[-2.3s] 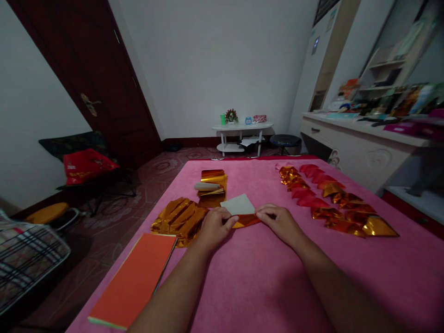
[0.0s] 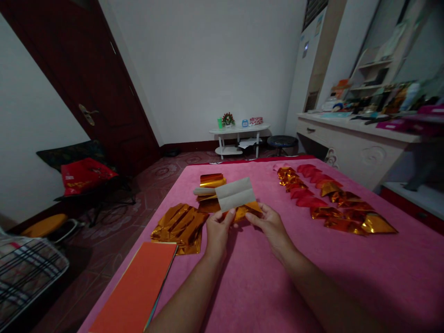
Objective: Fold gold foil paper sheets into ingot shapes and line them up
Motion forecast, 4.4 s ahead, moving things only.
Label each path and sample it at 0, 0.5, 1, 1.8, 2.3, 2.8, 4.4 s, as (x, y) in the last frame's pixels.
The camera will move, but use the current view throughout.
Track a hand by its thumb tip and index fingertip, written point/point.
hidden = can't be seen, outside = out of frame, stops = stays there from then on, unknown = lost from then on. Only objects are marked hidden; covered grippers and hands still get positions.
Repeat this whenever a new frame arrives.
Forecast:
gold foil paper sheet: (238, 200) (239, 202) (245, 205) (252, 199) (248, 203) (245, 199) (257, 197)
left hand: (238, 209)/(238, 210) (238, 210)/(239, 212) (244, 214)/(244, 217) (222, 207)/(229, 214) (242, 212)/(244, 234) (241, 214)/(246, 231) (216, 205)/(220, 216)
right hand: (247, 213)/(248, 204) (255, 208)/(254, 218) (253, 211)/(250, 208) (265, 204)/(261, 211) (260, 206)/(260, 215) (238, 215)/(247, 234) (271, 202)/(270, 211)

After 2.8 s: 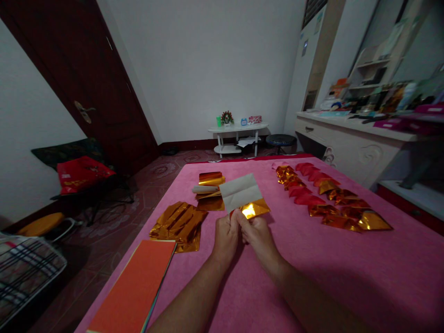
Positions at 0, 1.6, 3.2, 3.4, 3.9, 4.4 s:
gold foil paper sheet: (243, 197) (256, 195) (244, 215) stops
left hand: (240, 211)/(245, 229) (215, 203)/(219, 214) (233, 213)/(234, 206) (234, 214)/(237, 208) (239, 221)/(239, 209) (238, 216)/(238, 213)
right hand: (237, 212)/(246, 232) (269, 200)/(268, 209) (258, 206)/(260, 202) (256, 208)/(254, 205) (250, 217)/(249, 204) (251, 213)/(248, 210)

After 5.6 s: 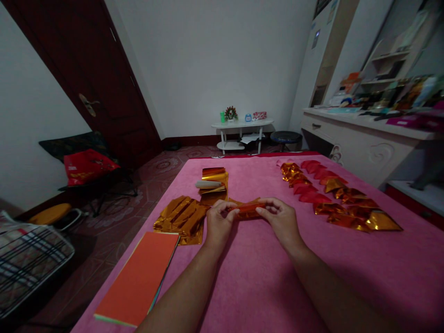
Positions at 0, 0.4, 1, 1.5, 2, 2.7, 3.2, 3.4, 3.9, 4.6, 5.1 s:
gold foil paper sheet: (246, 210) (247, 212) (245, 210) (244, 205) (243, 199) (241, 198) (252, 217) (250, 209) (244, 201) (240, 207) (240, 211)
left hand: (238, 210)/(239, 208) (236, 210)/(239, 209) (231, 220)/(240, 221) (238, 214)/(231, 205) (242, 207)/(233, 196) (238, 203)/(233, 200) (244, 208)/(238, 223) (241, 205)/(238, 201) (235, 201)/(237, 204) (227, 197)/(230, 196) (233, 203)/(230, 202)
right hand: (257, 208)/(258, 202) (260, 207)/(260, 207) (266, 216)/(255, 214) (259, 209)/(259, 207) (255, 205)/(260, 198) (250, 210)/(245, 215) (257, 206)/(252, 210) (256, 206)/(258, 209) (256, 207)/(258, 210) (248, 222)/(245, 216) (257, 204)/(253, 205)

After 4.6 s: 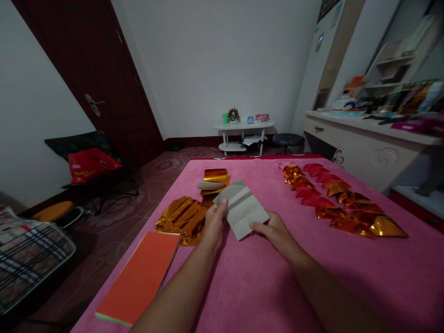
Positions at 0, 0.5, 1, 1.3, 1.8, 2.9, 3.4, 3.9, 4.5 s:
gold foil paper sheet: (242, 209) (242, 213) (249, 219) (249, 220) (251, 224) (248, 218) stops
left hand: (230, 199)/(232, 198) (235, 205)/(232, 204) (240, 209)/(238, 207) (238, 210)/(233, 204) (235, 222)/(246, 225) (242, 220)/(237, 226) (239, 221)/(236, 224) (239, 224)/(233, 205) (239, 216)/(239, 214)
right hand: (250, 224)/(247, 218) (259, 206)/(255, 207) (260, 209)/(263, 204) (261, 210)/(268, 211) (266, 219)/(257, 218) (262, 218)/(266, 223) (262, 218)/(266, 222) (260, 219)/(260, 214) (262, 216)/(263, 213)

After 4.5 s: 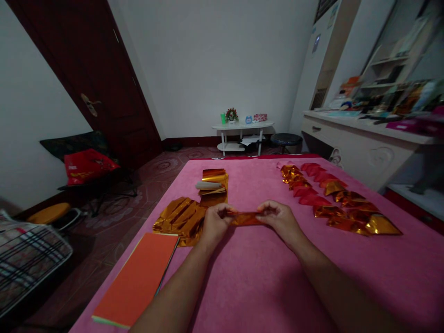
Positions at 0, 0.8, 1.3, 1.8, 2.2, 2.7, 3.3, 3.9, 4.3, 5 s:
left hand: (237, 216)/(237, 214) (234, 206)/(228, 200) (232, 209)/(234, 206) (245, 226)/(253, 226) (246, 229)/(257, 228) (251, 231)/(258, 231) (247, 225)/(251, 227) (246, 225)/(248, 228) (248, 226)/(251, 226) (249, 227)/(236, 210)
right hand: (260, 215)/(261, 213) (257, 211)/(264, 222) (258, 226)/(261, 236) (267, 215)/(276, 226) (262, 229)/(256, 231) (267, 236)/(257, 229) (260, 228)/(259, 228) (263, 227)/(260, 228) (257, 220)/(259, 222) (260, 229)/(262, 205)

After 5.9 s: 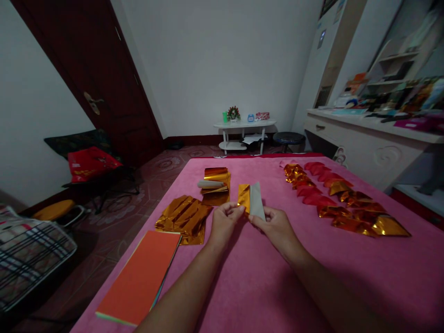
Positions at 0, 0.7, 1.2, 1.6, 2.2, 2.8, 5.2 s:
gold foil paper sheet: (250, 201) (253, 242) (251, 239) (255, 240) (254, 241) (250, 240) (253, 232)
left hand: (247, 207)/(243, 206) (249, 222)/(252, 217) (252, 218)/(258, 220) (248, 228)/(254, 230) (253, 248)/(253, 231) (252, 240)/(255, 234) (248, 211)/(239, 231)
right hand: (248, 216)/(251, 220) (260, 230)/(262, 232) (259, 235)/(264, 238) (269, 238)/(263, 236) (274, 244)/(260, 237) (262, 237)/(258, 239) (264, 223)/(263, 223)

